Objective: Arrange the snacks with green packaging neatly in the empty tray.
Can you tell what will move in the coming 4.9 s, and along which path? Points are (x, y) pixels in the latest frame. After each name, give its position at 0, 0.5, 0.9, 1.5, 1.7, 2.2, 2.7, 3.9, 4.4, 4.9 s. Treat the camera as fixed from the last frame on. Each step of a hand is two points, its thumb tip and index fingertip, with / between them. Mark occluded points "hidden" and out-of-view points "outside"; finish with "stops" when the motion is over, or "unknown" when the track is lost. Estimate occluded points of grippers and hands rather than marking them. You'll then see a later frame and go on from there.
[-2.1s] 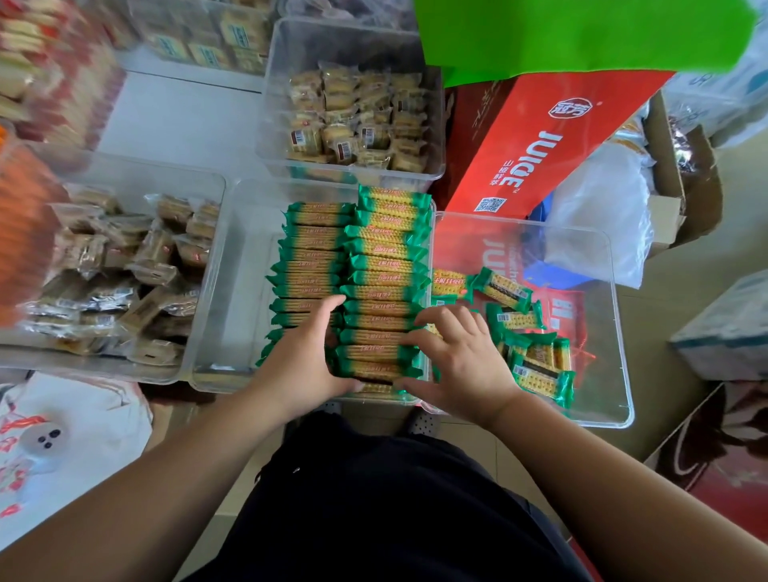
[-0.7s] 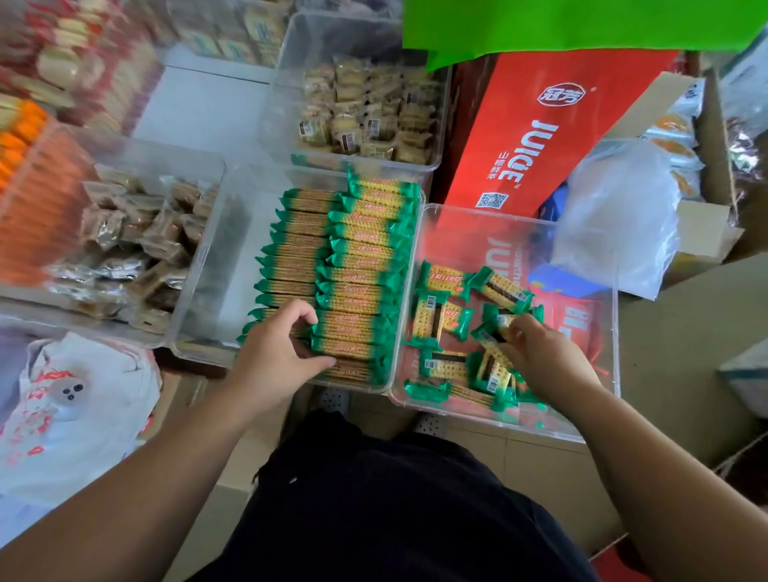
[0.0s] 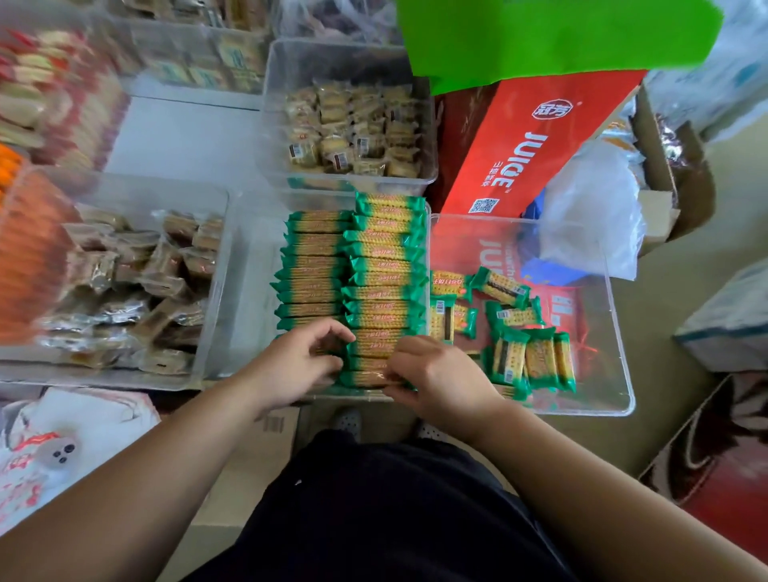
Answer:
left hand: (342, 363)/(354, 344) (369, 391)/(355, 340) (381, 378)/(342, 284) (371, 248)/(356, 221) (374, 249)/(356, 221) (388, 236)/(368, 194) (373, 283)/(360, 238) (437, 298)/(407, 275) (493, 336)/(462, 321) (481, 340)/(464, 341)
right hand: (388, 384)/(396, 377) (400, 379)/(408, 379) (387, 363)/(406, 301) (429, 258)/(439, 243) (418, 258)/(428, 240) (411, 239)/(415, 208) (401, 243)/(412, 201) (494, 336)/(506, 325) (505, 341)/(516, 325) (497, 347)/(501, 344)

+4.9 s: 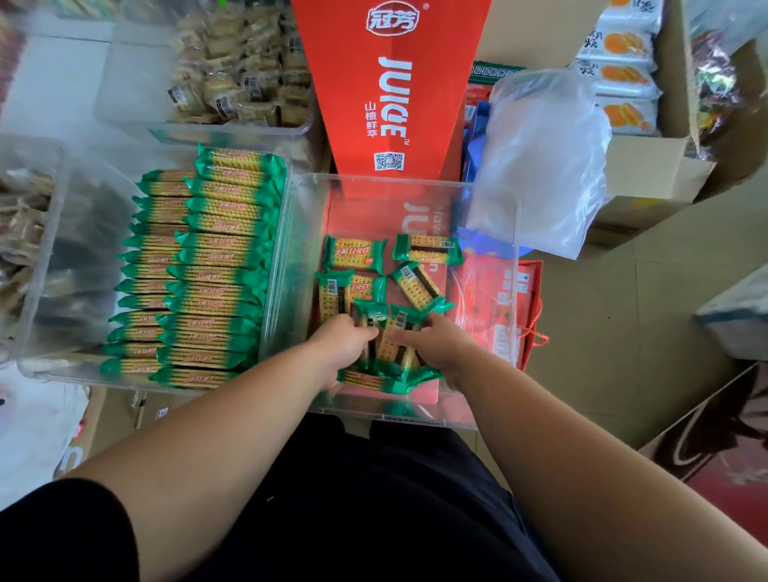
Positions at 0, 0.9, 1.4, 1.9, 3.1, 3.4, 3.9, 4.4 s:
bunch of green cracker packets: (386, 336) (306, 257) (195, 265) (177, 253) (89, 270) (55, 286) (127, 346) (115, 349)
bunch of green cracker packets: hidden (412, 247) (420, 246) (401, 292) (336, 290) (355, 258) (276, 274) (28, 256)
left hand: (375, 326)/(365, 324) (329, 279)/(301, 252) (215, 277)/(202, 258) (201, 264)/(186, 251) (120, 286)/(90, 265) (93, 312)/(40, 261) (145, 364)/(162, 287) (105, 373)/(121, 320)
right hand: (388, 335)/(400, 330) (423, 241)/(420, 242) (413, 269)/(441, 250) (390, 295)/(422, 277) (318, 323)/(351, 288) (326, 288)/(369, 254) (232, 306)/(300, 262) (7, 321)/(49, 233)

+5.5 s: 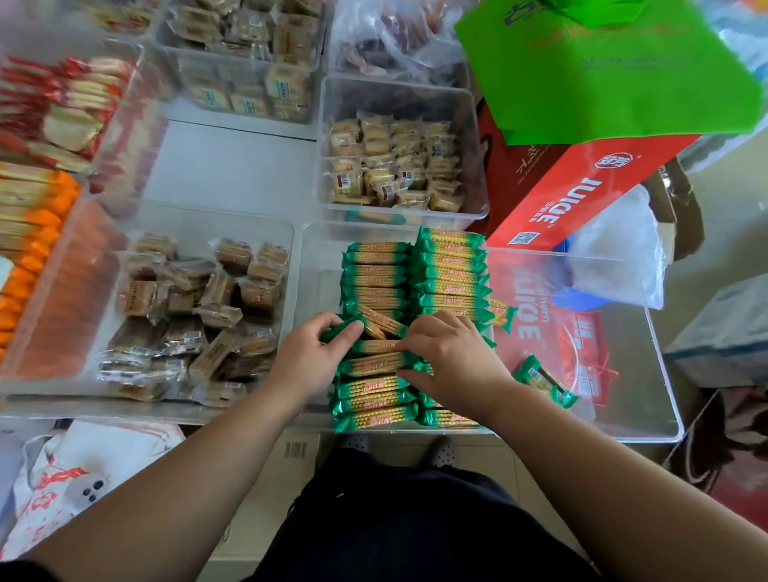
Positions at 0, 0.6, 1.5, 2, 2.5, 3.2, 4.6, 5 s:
bunch of green cracker packets: hidden hidden hidden hidden hidden (529, 378) (505, 400) (498, 394)
left hand: (359, 321)/(353, 337) (334, 327)/(334, 331) (381, 357)/(368, 332) (373, 362)/(364, 320) (377, 367)/(349, 286) (391, 332)/(364, 305) (486, 372)/(442, 333) (483, 373)/(442, 332)
right hand: (401, 377)/(398, 349) (403, 366)/(406, 352) (411, 323)/(408, 311) (401, 314)/(395, 302) (406, 319)/(388, 310) (523, 393)/(539, 352) (495, 406)/(507, 397) (499, 426)/(484, 375)

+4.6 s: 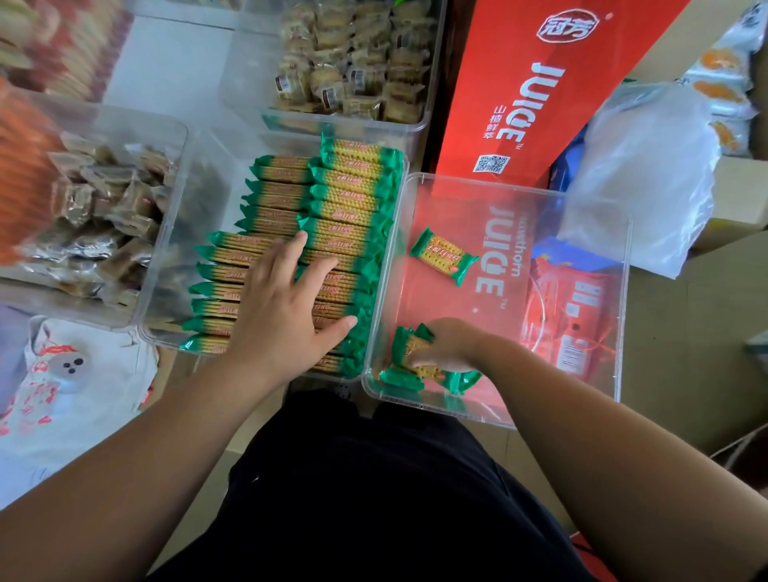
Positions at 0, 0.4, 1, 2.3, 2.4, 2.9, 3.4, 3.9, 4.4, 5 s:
bunch of green cracker packets: (420, 355) (414, 348) (439, 352) (429, 288) (423, 289) (457, 241) (184, 141) (219, 176) (231, 171) (237, 183)
green cracker packet: (444, 254) (444, 254) (444, 254) (432, 258) (426, 262) (468, 205) (189, 111) hidden hidden hidden
left hand: (354, 316)/(329, 267) (351, 317)/(329, 266) (352, 316)/(329, 267) (334, 306)/(319, 267) (320, 296)/(305, 259) (247, 256)/(243, 215) (146, 139)/(175, 112) (223, 173)/(234, 165) (240, 189)/(258, 184) (250, 179)/(263, 178)
right hand: (401, 360)/(428, 353) (391, 381)/(415, 326) (443, 386)/(438, 313) (421, 327)/(452, 257) (415, 332)/(449, 256) (435, 276)/(474, 239) (215, 207)/(210, 93) (244, 224)/(238, 149) (253, 166)/(269, 154) (263, 129)/(257, 100)

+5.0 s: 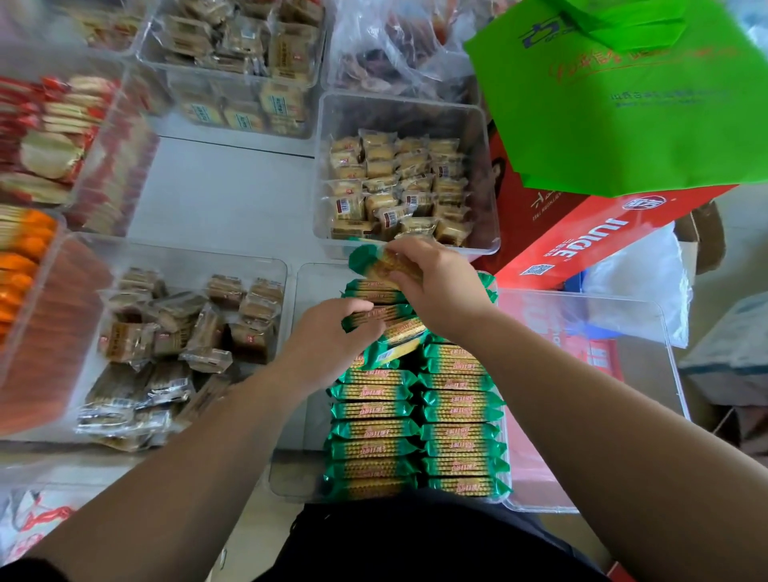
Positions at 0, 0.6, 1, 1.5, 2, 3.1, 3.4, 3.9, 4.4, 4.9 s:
bunch of green cracker packets: (386, 328) (379, 328) (367, 328) (373, 329) (381, 328) stops
green cracker packet: hidden hidden hidden hidden hidden (382, 288) (382, 288) (382, 288) (391, 289) (396, 276)
left hand: (385, 319)/(380, 310) (378, 323)/(369, 317) (327, 284)/(352, 290) (374, 355)/(333, 293) (393, 354)/(358, 274) (373, 338)/(349, 295) (369, 361)/(335, 317) (382, 337)/(338, 295) (388, 298)/(371, 272) (382, 272)/(380, 268)
right hand: (397, 274)/(386, 248) (411, 339)/(403, 317) (380, 344)/(372, 331) (389, 297)/(389, 261) (405, 309)/(392, 289) (462, 330)/(484, 292) (460, 341)/(492, 295) (461, 334)/(486, 286) (460, 301)/(463, 275) (468, 298)/(461, 278)

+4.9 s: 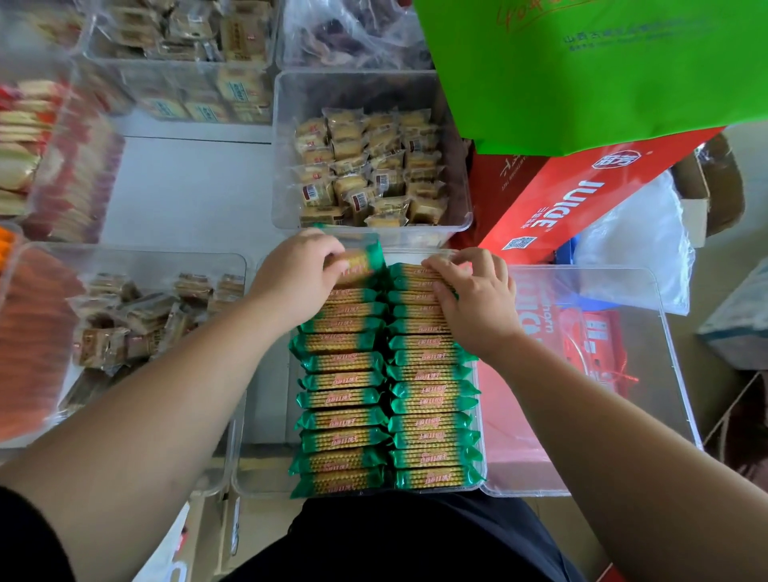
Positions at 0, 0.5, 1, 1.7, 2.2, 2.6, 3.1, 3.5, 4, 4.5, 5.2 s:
green cracker packet: (353, 263) (431, 253) (433, 257) (425, 259) stops
left hand: (341, 259)/(341, 255) (420, 246)/(423, 238) (415, 264)/(427, 242) (401, 294)/(387, 238) (351, 351)/(315, 300) (363, 356)/(306, 277) (329, 338)/(329, 318) (338, 333)/(319, 301) (342, 335)/(314, 289) (330, 331)/(308, 292) (348, 396)/(302, 334)
right hand: (436, 279)/(429, 259) (441, 284)/(467, 234) (437, 290)/(446, 247) (416, 310)/(435, 258) (414, 349)/(448, 291) (364, 319)/(370, 261) (343, 303)/(347, 261) (346, 297)/(351, 288) (355, 314)/(349, 288) (381, 335)/(407, 278) (379, 358)/(402, 299)

